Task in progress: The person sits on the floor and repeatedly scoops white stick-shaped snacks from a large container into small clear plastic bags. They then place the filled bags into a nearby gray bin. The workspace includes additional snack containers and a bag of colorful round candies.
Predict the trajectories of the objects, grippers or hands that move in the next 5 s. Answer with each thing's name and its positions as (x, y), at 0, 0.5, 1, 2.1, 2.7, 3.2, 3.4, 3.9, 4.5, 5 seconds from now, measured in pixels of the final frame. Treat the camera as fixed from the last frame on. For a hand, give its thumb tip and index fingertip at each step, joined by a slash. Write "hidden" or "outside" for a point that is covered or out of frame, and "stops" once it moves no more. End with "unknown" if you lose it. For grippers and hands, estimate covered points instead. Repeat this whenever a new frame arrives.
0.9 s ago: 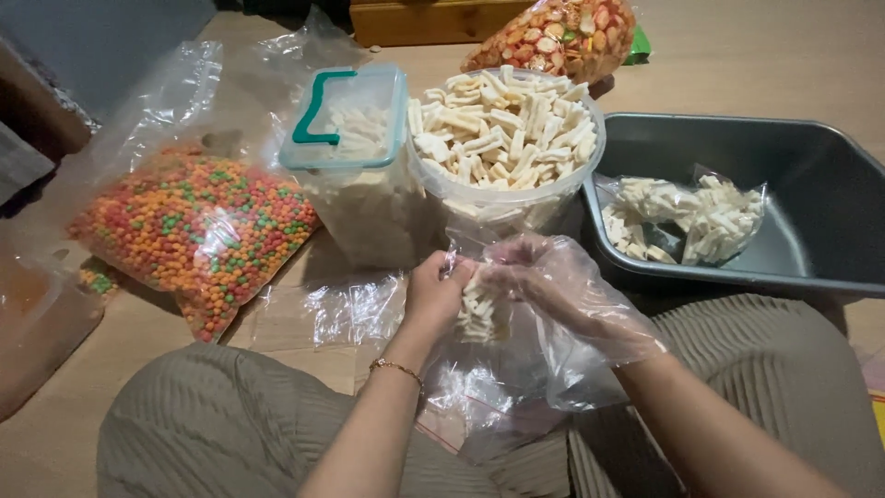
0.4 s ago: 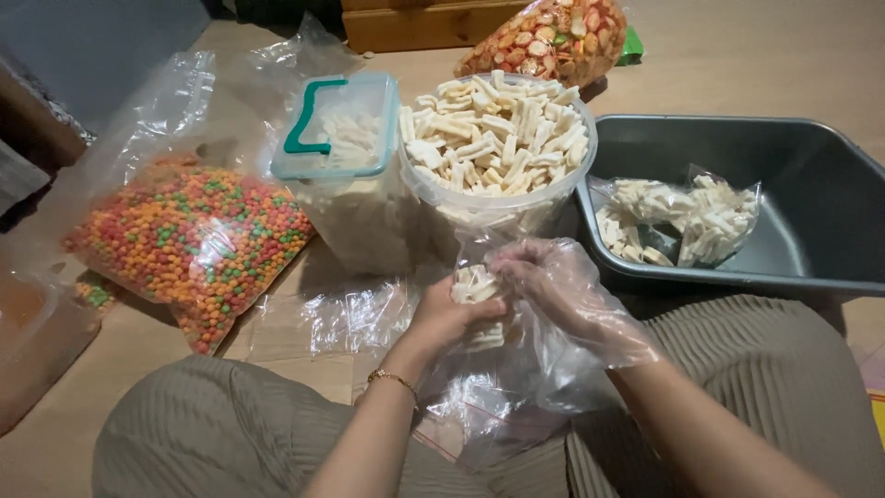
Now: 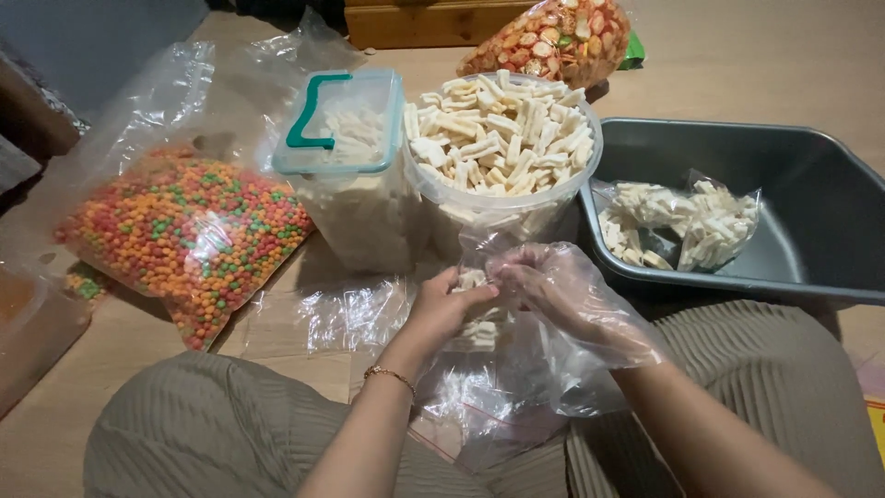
small clear plastic bag of white snack sticks: (480, 307) (469, 292) (478, 286) (454, 290) (437, 287) (400, 279) (400, 283) (383, 258) (457, 212) (461, 219)
handful of white snack sticks: hidden hidden hidden hidden hidden hidden hidden (503, 137) (533, 133) (509, 136)
left hand: (509, 295)/(493, 288) (485, 300)/(474, 272) (506, 321)/(462, 254) (459, 316)/(436, 253) (447, 309)/(424, 252) (420, 264)/(394, 217) (422, 257)/(394, 216) (430, 208)/(418, 194) (488, 143)/(481, 140) (514, 171)/(485, 175)
right hand: (474, 272)/(475, 270) (468, 272)/(471, 272) (475, 284)/(476, 286) (462, 230)/(469, 239) (443, 152)/(451, 154) (436, 165)/(450, 160) (442, 167)/(458, 159) (479, 112)/(491, 105) (489, 102)/(495, 119) (518, 134)/(500, 121)

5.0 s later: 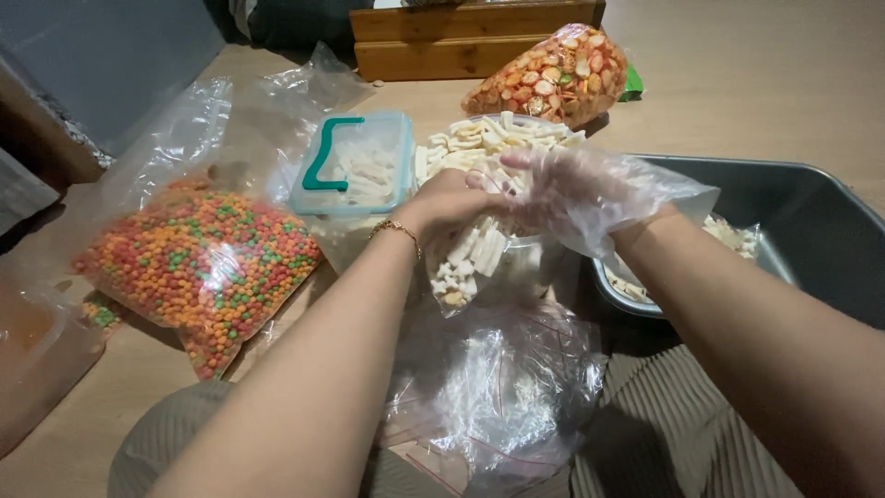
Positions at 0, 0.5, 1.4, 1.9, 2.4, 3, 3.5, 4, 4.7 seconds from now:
small clear plastic bag of white snack sticks: (466, 259) (469, 264) (466, 265) (466, 268) (468, 258) (459, 251) (472, 253) (460, 247) (451, 240)
left hand: (516, 214)/(489, 216) (519, 215)/(496, 204) (519, 230)/(483, 188) (534, 235)/(488, 173) (520, 233)/(495, 151) (522, 198)/(477, 148) (480, 173)/(438, 160) (444, 180)/(453, 158) (445, 185)/(447, 181)
right hand: (520, 182)/(503, 167) (520, 190)/(503, 165) (489, 216)/(486, 215) (506, 194)/(498, 190) (502, 184)/(484, 188) (482, 126)/(474, 141) (496, 161)/(496, 163) (486, 188)/(496, 187) (507, 132)/(508, 125)

